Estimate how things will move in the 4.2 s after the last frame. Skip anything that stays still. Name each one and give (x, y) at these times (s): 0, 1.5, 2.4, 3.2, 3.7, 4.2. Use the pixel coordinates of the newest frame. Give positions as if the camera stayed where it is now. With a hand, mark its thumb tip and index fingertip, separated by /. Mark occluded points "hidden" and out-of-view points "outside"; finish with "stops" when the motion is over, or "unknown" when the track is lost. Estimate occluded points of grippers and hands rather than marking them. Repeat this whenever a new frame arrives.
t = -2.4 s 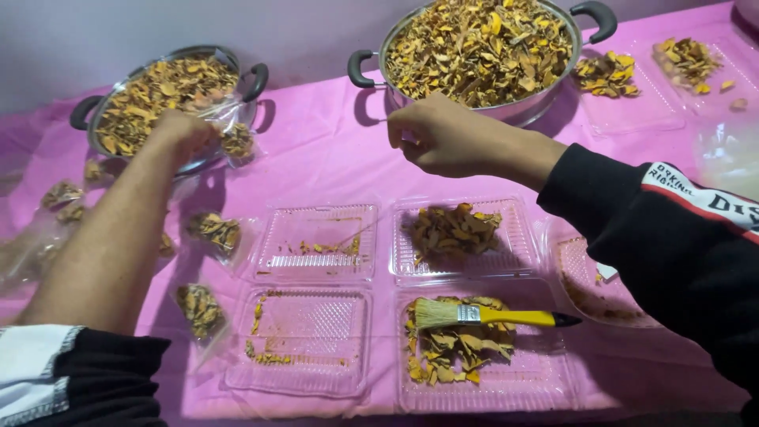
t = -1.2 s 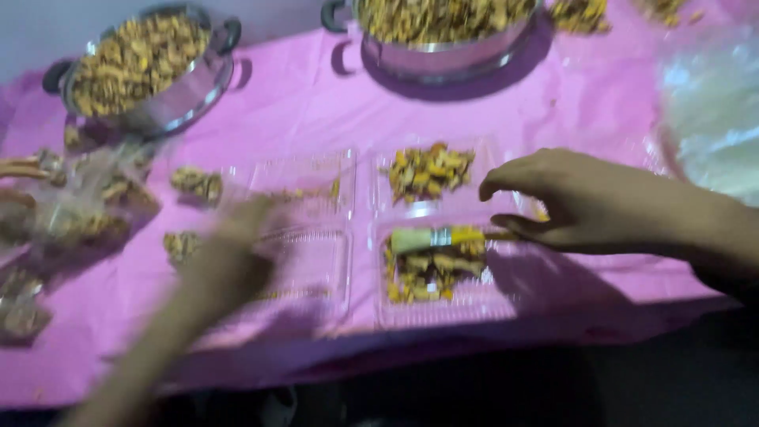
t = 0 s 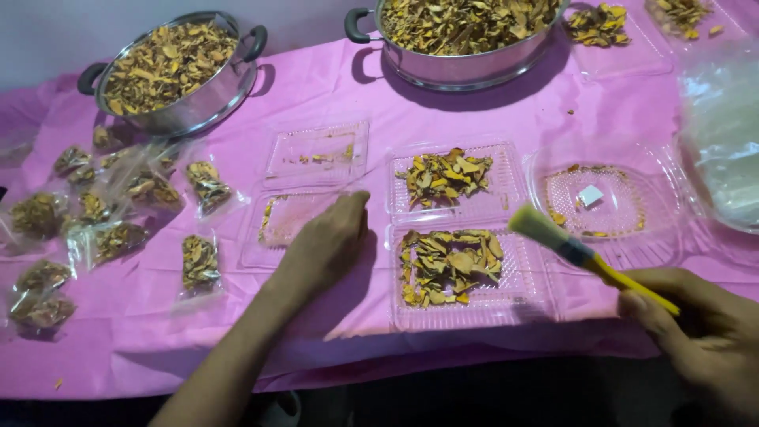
yellow-handled paintbrush: (595, 263) (598, 253) (470, 248) (460, 192) (535, 202) (459, 267)
empty clear rectangular clamshell container: (308, 190) (329, 119) stops
rounded orange dried slice: hidden hidden (427, 177) (433, 223) (433, 199) (425, 184)
left hand: (357, 227)/(365, 211) (441, 253)/(440, 245) (435, 188)/(416, 208) (439, 209)/(431, 229) (432, 205)/(427, 212) (426, 187)/(423, 200)
right hand: (630, 297)/(619, 286) (652, 271)/(648, 263) (494, 272)/(472, 262) (451, 234)/(444, 220) (565, 226)/(555, 200) (469, 296)/(453, 264)

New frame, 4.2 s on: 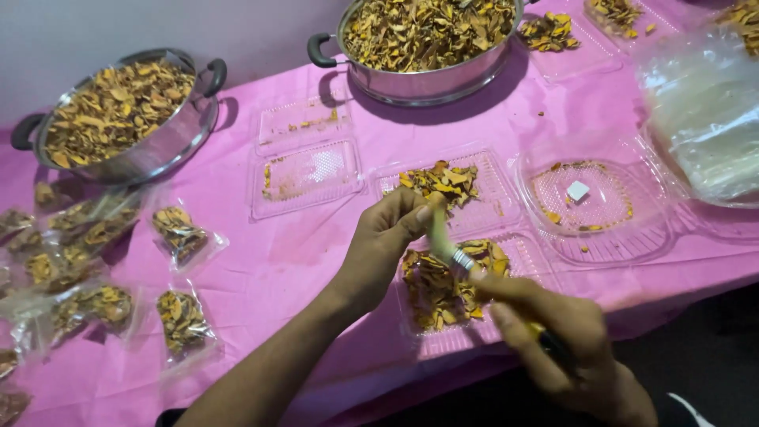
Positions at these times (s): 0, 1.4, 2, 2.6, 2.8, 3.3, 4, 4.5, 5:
yellow-handled paintbrush: (486, 286) (612, 153) (542, 212) (515, 220) (557, 220) (551, 270) (548, 239) (506, 225) (563, 285)
rounded orange dried slice: (436, 204) (575, 176) (570, 199) stops
narrow brown dried slice: hidden hidden hidden (468, 250) (459, 240) (455, 235) (457, 237) (476, 249) (469, 251)
left hand: (432, 206)/(429, 221) (453, 303)/(433, 291) (455, 281)/(455, 277) (455, 248)/(445, 258) (439, 243)/(417, 254) (443, 242)/(420, 251) (444, 237)/(416, 254) (460, 253)/(440, 276) (455, 249)/(451, 271)
right hand: (502, 315)/(478, 284) (584, 182)/(586, 172) (523, 271)/(521, 275) (495, 254)/(490, 260) (555, 258)/(529, 215) (618, 316)/(555, 293) (574, 274)/(540, 268) (504, 251)/(492, 233) (607, 316)/(561, 287)

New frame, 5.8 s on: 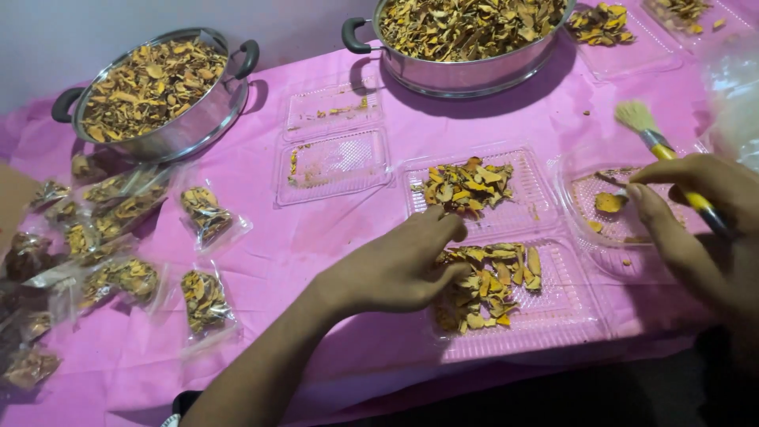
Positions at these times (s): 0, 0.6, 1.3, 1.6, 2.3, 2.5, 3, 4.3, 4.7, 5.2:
yellow-handled paintbrush: (669, 158) (610, 274) (539, 244) (546, 235) (577, 264) (618, 279) (579, 299) (631, 175) (588, 232) (522, 244)
narrow brown dried slice: (612, 179) (624, 207) (624, 207) (624, 207) (624, 207) (624, 207) (624, 207) hidden hidden hidden
yellow-brown dried slice: hidden hidden (498, 273) (497, 269) (488, 233) (491, 235) (487, 231) (600, 201) (605, 206) (605, 206)
left hand: (467, 274)/(455, 256) (471, 293)/(448, 279) (488, 298)/(489, 288) (478, 272)/(475, 277) (478, 248)/(454, 257) (480, 248)/(454, 256) (476, 247)/(456, 254) (478, 284)/(476, 259) (435, 297)/(439, 313) (481, 267)/(466, 279)
right hand: (631, 197)/(627, 188) (618, 287)/(588, 263) (520, 299)/(506, 280) (523, 274)/(513, 266) (635, 335)/(582, 283) (676, 325)/(626, 284) (635, 348)/(595, 302) (602, 211)/(608, 204) (583, 285)/(568, 247) (500, 279)/(500, 260)

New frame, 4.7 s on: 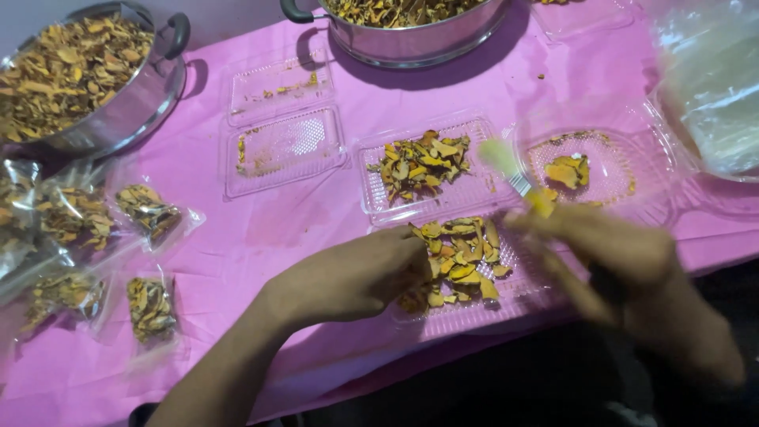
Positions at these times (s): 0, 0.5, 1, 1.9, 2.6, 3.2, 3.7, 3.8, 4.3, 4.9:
yellow-handled paintbrush: (541, 204) (474, 222) (543, 233) (539, 226) (493, 218) (501, 267) (512, 187) (580, 144) (582, 203) (488, 217)
yellow-brown dried slice: hidden (446, 240) (439, 226) (445, 229) (447, 231) (426, 212) (475, 220) (542, 181) hidden hidden
left hand: (394, 282)/(397, 298) (435, 249)/(420, 263) (430, 231)/(409, 248) (431, 230)/(406, 247) (433, 236)/(434, 248) (424, 214)/(403, 234) (453, 268)/(452, 248) (461, 287)/(447, 276) (448, 274)/(450, 271) (445, 244)/(441, 249)
right hand: (537, 258)/(521, 222) (454, 260)/(452, 240) (564, 271)/(545, 233) (554, 259)/(529, 239) (489, 237)/(472, 224) (526, 306)/(497, 264) (497, 224)/(484, 213) (548, 176)/(552, 168) (573, 239)/(554, 227) (480, 225)/(457, 233)

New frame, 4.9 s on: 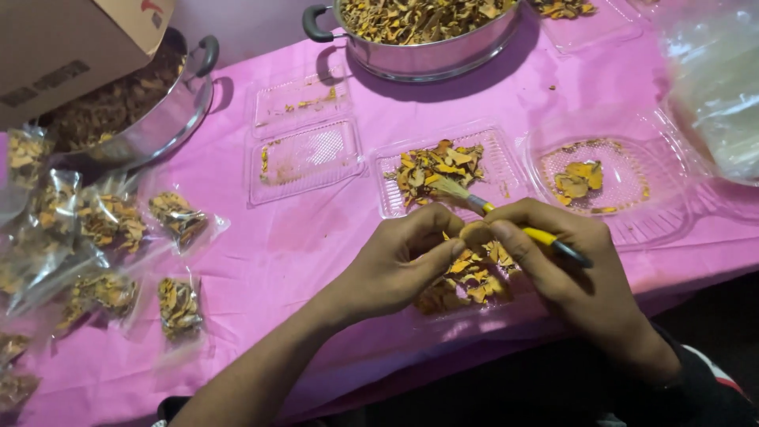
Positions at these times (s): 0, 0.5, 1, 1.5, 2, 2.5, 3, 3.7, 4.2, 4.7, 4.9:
yellow-handled paintbrush: (504, 218) (516, 223) (511, 228) (528, 262) (564, 257) (573, 243) (543, 265) (501, 222) (551, 235) (567, 263) (545, 278)
broad yellow dried slice: (476, 234) (470, 235) (467, 243) (444, 226) (457, 232) (461, 232) (457, 228) (464, 230) (453, 217) (458, 229) (456, 234)
left hand: (463, 245)/(460, 250) (458, 247)/(448, 255) (456, 244)/(438, 260) (441, 220)/(416, 236) (449, 228)/(431, 246) (447, 229)/(433, 245) (445, 227)/(431, 245) (445, 241)/(453, 243) (441, 224)/(428, 240) (439, 238)/(446, 240) (436, 238)/(448, 242)
right hand: (497, 226)/(474, 235) (482, 242)/(478, 225) (485, 269)/(481, 243) (551, 291)/(513, 261) (597, 292)/(546, 260) (596, 261)/(554, 236) (571, 294)/(532, 266) (478, 226)/(477, 229) (573, 263)/(553, 227) (589, 300)/(548, 257) (564, 310)/(529, 268)

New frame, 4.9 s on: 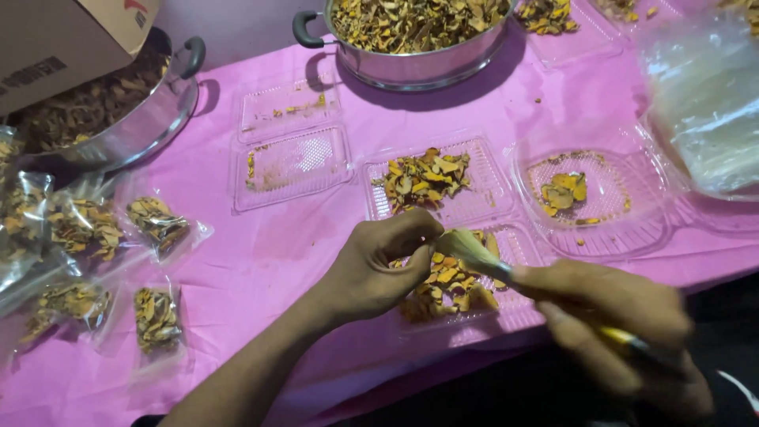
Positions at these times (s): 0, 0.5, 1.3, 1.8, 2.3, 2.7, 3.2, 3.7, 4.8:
yellow-handled paintbrush: (536, 288) (530, 280) (531, 204) (572, 194) (475, 219) (500, 215) (489, 231) (490, 283) (503, 279)
broad yellow dried slice: (447, 243) (442, 234) (504, 234) hidden hidden hidden hidden hidden hidden
long orange-brown dried slice: hidden hidden hidden hidden hidden (457, 241) (451, 243) (436, 222) (434, 223)
left hand: (427, 247)/(440, 250) (435, 241)/(443, 247) (451, 260)/(460, 240) (405, 296)/(405, 297) (397, 293)/(401, 291) (426, 259)/(426, 262) (443, 243)/(442, 256) (436, 237)/(430, 246) (424, 232)/(409, 245)
right hand: (554, 321)/(520, 278) (545, 302)/(518, 269) (509, 239)/(500, 233) (550, 227)/(544, 215) (503, 271)/(470, 253) (471, 255)/(469, 234) (463, 242)/(462, 235) (500, 293)/(485, 265) (505, 292)/(498, 263)

